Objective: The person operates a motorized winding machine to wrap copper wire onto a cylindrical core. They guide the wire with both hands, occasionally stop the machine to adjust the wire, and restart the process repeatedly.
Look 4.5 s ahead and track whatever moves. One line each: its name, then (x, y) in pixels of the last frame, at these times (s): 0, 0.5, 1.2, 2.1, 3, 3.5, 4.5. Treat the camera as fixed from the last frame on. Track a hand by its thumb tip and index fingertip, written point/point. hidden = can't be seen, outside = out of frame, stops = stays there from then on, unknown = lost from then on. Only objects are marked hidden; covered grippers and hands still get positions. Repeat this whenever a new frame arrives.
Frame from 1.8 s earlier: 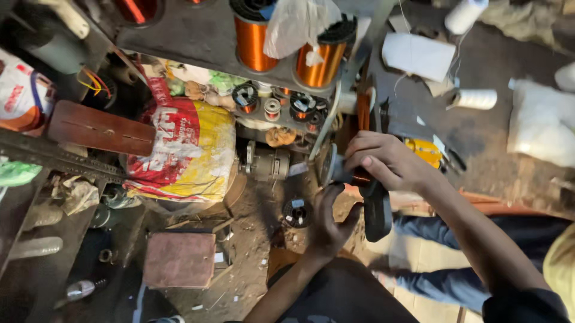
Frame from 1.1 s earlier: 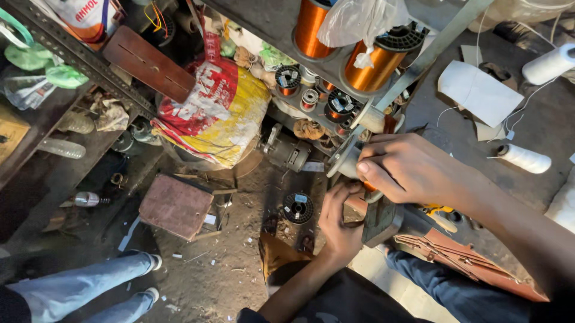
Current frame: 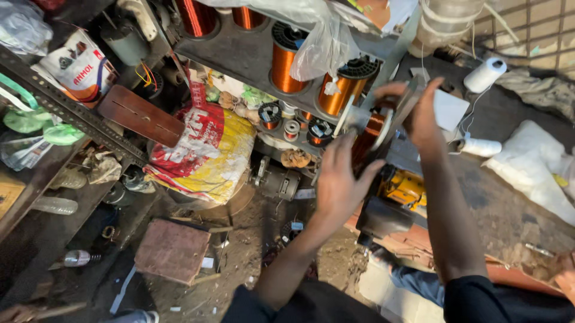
winding frame with copper coil: (370, 136) (370, 140) (372, 147) (358, 155) (350, 154) (354, 148) (351, 148)
yellow crank handle: (397, 193) (397, 193) (397, 193) (397, 193) (403, 209) (407, 211) (430, 195)
left hand: (375, 167)/(347, 137) (383, 161)/(352, 140) (374, 168)/(353, 147) (316, 216)/(320, 215) (311, 202)/(314, 204) (304, 212)/(306, 213) (304, 216)/(306, 217)
right hand: (450, 81)/(384, 97) (438, 106)/(365, 124) (431, 114)/(364, 128) (333, 223)/(343, 208) (405, 223)/(409, 217) (405, 218)/(409, 217) (468, 197)/(460, 208)

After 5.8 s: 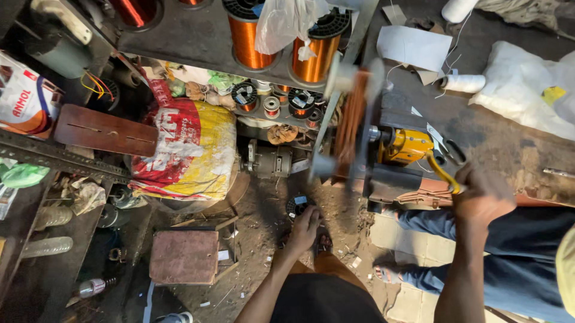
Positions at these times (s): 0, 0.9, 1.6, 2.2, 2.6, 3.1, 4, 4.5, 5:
winding frame with copper coil: (350, 124) (347, 123) (348, 145) (351, 129) (351, 136) (348, 119) (354, 132) (347, 133) (350, 127)
yellow crank handle: (445, 177) (425, 163) (445, 132) (431, 181) (452, 144) (425, 154) (434, 134) (444, 184) (437, 132)
right hand: (467, 171)/(463, 183) (430, 167)/(427, 168) (459, 116)/(458, 117) (445, 179)/(442, 190) (474, 130)/(469, 134) (430, 163)/(427, 160) (435, 135)/(437, 130) (465, 177)/(459, 187) (441, 127)/(444, 125)

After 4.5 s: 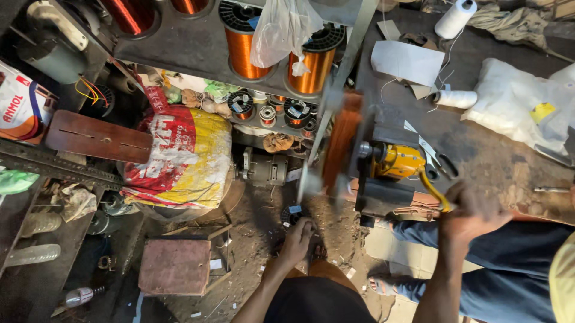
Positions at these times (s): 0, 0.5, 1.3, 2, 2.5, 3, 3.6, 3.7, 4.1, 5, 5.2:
winding frame with copper coil: (341, 142) (344, 135) (344, 146) (343, 145) (343, 138) (345, 137) (342, 140) (347, 138) (347, 136) (352, 123) (343, 132)
yellow crank handle: (435, 193) (428, 141) (445, 154) (430, 195) (434, 141) (424, 184) (431, 141) (426, 148) (423, 191) (424, 161) (424, 183)
right hand: (455, 187)/(449, 197) (432, 137)/(435, 135) (464, 141)/(461, 138) (455, 189)/(450, 204) (441, 135)/(445, 132) (437, 185)/(436, 197) (437, 135)/(440, 132) (427, 144)/(430, 143) (436, 196)/(434, 198) (428, 161)/(427, 164) (435, 185)/(433, 195)

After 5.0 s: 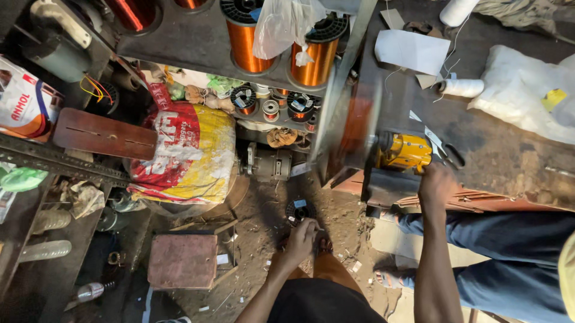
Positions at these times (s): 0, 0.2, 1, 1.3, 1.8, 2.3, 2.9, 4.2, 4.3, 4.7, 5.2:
winding frame with copper coil: (350, 130) (342, 139) (348, 145) (342, 144) (340, 146) (342, 155) (335, 153) (344, 139) (344, 138) (355, 142) (349, 143)
yellow crank handle: (422, 167) (422, 188) (423, 168) (419, 191) (445, 167) (434, 146) (423, 166) (425, 181) stops
left hand: (313, 225)/(316, 229) (312, 226)/(316, 229) (313, 226)/(317, 229) (313, 225)/(318, 226) (314, 224)/(318, 223) (314, 222)/(318, 222) (315, 218)/(317, 219) (317, 242)/(320, 242) (319, 246)/(321, 244) (307, 217)/(308, 212) (333, 161)/(340, 161)
right hand: (426, 167)/(426, 170) (434, 190)/(432, 201) (426, 157)/(426, 156) (428, 195)/(426, 199) (467, 151)/(468, 161) (443, 133)/(449, 129) (418, 170)/(419, 157) (337, 213)/(340, 194) (330, 203)/(330, 183) (335, 218)/(330, 213) (332, 247)/(326, 233)

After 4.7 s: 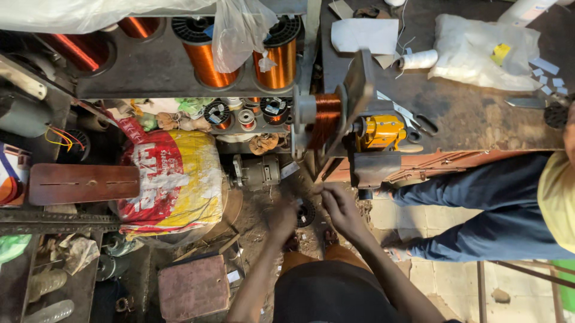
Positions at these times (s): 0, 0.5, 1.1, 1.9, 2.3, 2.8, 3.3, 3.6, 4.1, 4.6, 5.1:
winding frame with copper coil: (325, 118) (321, 122) (311, 134) (312, 132) (314, 130) (311, 122) stops
left hand: (299, 204)/(299, 199) (308, 142)/(315, 140) (308, 166)/(307, 161) (308, 167)/(304, 159) (308, 164)/(303, 159) (310, 158)/(307, 151) (312, 154)/(307, 148) (306, 152)/(305, 146) (309, 156)/(304, 152) (309, 158)/(300, 146) (311, 160)/(304, 154)
right hand: (324, 196)/(318, 194) (329, 226)/(320, 214) (314, 228)/(303, 221) (311, 232)/(302, 224) (308, 231)/(302, 224) (308, 231)/(302, 226) (307, 234)/(301, 228) (307, 235)/(301, 229) (307, 237)/(301, 232) (305, 239)/(300, 234) (305, 241)/(301, 237)

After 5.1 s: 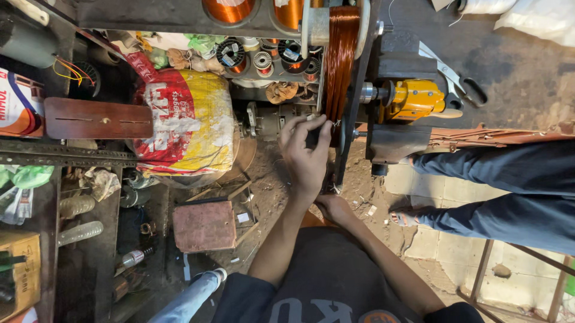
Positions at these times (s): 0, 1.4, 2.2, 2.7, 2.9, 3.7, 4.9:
winding frame with copper coil: (340, 76) (336, 59) (344, 90) (341, 78) (339, 105) (345, 91) (344, 65)
yellow crank handle: (444, 113) (449, 124) (478, 169) (502, 113) (498, 89) (461, 86) (441, 113)
left hand: (330, 128)/(323, 120) (323, 179)/(327, 179) (326, 170)/(328, 169) (325, 169)/(329, 168) (324, 168)/(328, 166) (328, 163)/(333, 163) (327, 161)/(331, 161)
right hand: (315, 204)/(312, 199) (432, 120)/(435, 111) (477, 126)/(478, 140) (515, 90)/(521, 58) (503, 72)/(508, 42) (455, 90)/(452, 78) (441, 105)/(445, 99)

